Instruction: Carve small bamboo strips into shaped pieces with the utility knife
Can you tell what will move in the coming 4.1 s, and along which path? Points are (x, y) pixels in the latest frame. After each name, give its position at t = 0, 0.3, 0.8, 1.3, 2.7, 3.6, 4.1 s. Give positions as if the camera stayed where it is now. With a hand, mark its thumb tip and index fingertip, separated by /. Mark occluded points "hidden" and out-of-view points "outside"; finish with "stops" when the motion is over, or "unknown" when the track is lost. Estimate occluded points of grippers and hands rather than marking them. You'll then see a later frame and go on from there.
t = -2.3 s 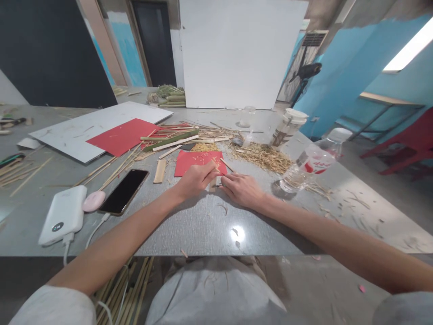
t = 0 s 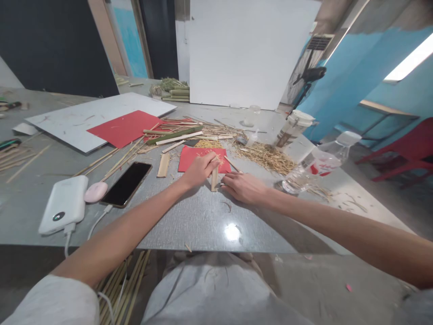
flat pale bamboo strip: (214, 178) (212, 180) (210, 180) (208, 183) stops
green and black utility knife: (222, 185) (219, 186) (216, 185) (214, 187) (214, 186) (213, 186) (221, 184)
left hand: (219, 161)/(211, 168) (216, 158)/(210, 166) (219, 155)/(213, 165) (219, 156)/(217, 156) stops
right hand: (222, 187)/(226, 187) (217, 185)/(225, 186) (213, 183)/(220, 184) (212, 183)/(221, 185) (215, 182)/(222, 188) (212, 182)/(216, 184) (217, 188)/(223, 183)

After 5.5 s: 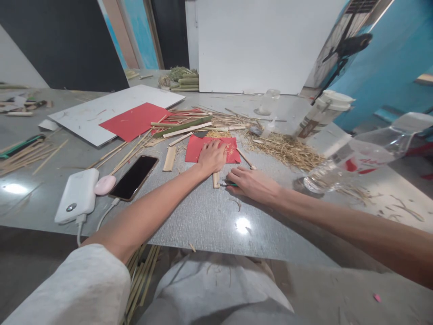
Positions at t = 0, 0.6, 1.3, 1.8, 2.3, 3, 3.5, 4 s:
flat pale bamboo strip: (216, 177) (216, 174) (220, 175) (218, 177) (223, 184) (226, 188) (225, 170) (232, 166)
green and black utility knife: (229, 184) (231, 184) (233, 188) (234, 191) (236, 196) (239, 196) (246, 183) (265, 161)
left hand: (226, 150)/(227, 147) (222, 150)/(219, 155) (231, 160)/(225, 159) (227, 151)/(224, 158) (236, 161)/(233, 169) (239, 165)/(236, 173) (228, 147)/(223, 154) (232, 156)/(219, 159)
right hand: (227, 186)/(232, 184) (228, 186)/(231, 182) (227, 191)/(234, 184) (224, 196)/(235, 188) (226, 204)/(236, 194) (230, 202)/(238, 195) (236, 186)/(246, 185) (248, 166)/(254, 169)

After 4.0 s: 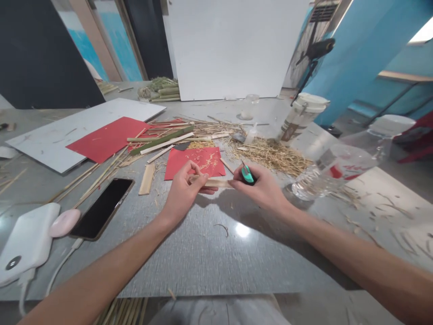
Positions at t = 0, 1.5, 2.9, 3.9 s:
flat pale bamboo strip: (212, 183) (209, 191) (208, 188) (207, 193)
green and black utility knife: (247, 174) (226, 184) (223, 183) (225, 187)
left hand: (211, 174)/(198, 177) (228, 192)/(215, 197) (217, 180)/(211, 212) (223, 184)/(209, 216)
right hand: (230, 181)/(237, 184) (225, 191)/(223, 184) (221, 190)/(226, 189) (224, 194)/(225, 188)

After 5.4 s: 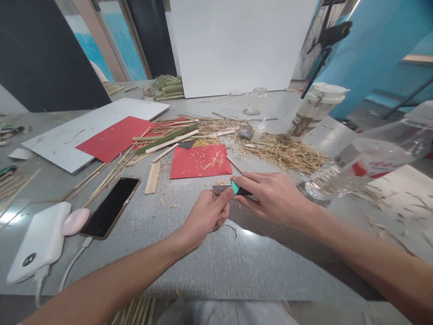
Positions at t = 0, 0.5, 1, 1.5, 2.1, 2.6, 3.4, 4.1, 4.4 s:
left hand: (236, 186)/(218, 217) (231, 183)/(219, 216) (237, 186)/(220, 213) (238, 187)/(220, 210) (237, 189)/(220, 213) (236, 188)/(221, 222) (240, 193)/(223, 207) (237, 188)/(218, 216) (235, 188)/(217, 217)

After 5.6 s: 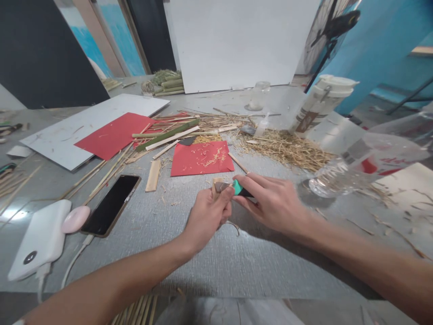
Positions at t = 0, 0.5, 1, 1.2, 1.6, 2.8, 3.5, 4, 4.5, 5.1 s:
flat pale bamboo strip: (216, 190) (216, 190) (219, 192) (219, 192) (216, 193) (222, 201) (220, 206) (218, 210) (210, 184) (207, 171)
green and black utility knife: (238, 188) (236, 185) (241, 187) (241, 187) (238, 187) (255, 191) (254, 185) (253, 181) (243, 187) (249, 181)
left hand: (235, 184)/(220, 217) (230, 183)/(222, 221) (241, 187)/(223, 218) (240, 187)/(222, 221) (231, 185)/(222, 222) (234, 202)/(254, 208) (222, 174)/(238, 199) (222, 172)/(236, 194) (208, 166)/(219, 170) (225, 175)/(228, 184)
right hand: (234, 195)/(237, 188) (231, 194)/(236, 189) (239, 194)/(240, 186) (238, 195)/(240, 185) (233, 195)/(238, 190) (253, 201)/(243, 191) (251, 194)/(244, 189) (250, 187)/(246, 186) (230, 200)/(239, 206) (235, 190)/(241, 198)

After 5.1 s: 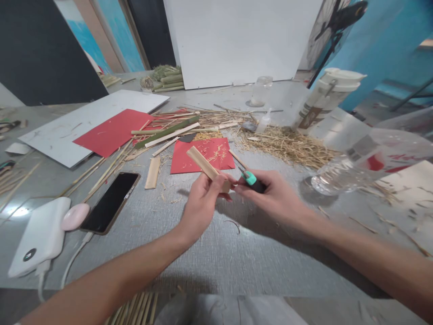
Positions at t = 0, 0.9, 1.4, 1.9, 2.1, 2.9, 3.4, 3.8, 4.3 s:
flat pale bamboo strip: (207, 168) (221, 169) (224, 168) (219, 166) (216, 166) (221, 168) (222, 169) (222, 169) (214, 167)
green and black utility knife: (250, 179) (244, 186) (244, 188) (241, 185) (239, 185) (242, 186) (243, 187) (243, 188) (239, 185)
left hand: (226, 172)/(229, 182) (248, 194)/(240, 182) (249, 194)/(241, 186) (243, 187)/(239, 192) (239, 185)/(238, 187) (244, 188)/(238, 198) (250, 192)/(236, 196) (247, 192)/(242, 195) (237, 184)/(220, 204)
right hand: (236, 188)/(242, 195) (247, 192)/(245, 189) (246, 194)/(244, 188) (240, 193)/(244, 188) (239, 192)/(244, 190) (240, 195)/(243, 188) (243, 194)/(242, 187) (243, 196)/(243, 188) (236, 194)/(243, 192)

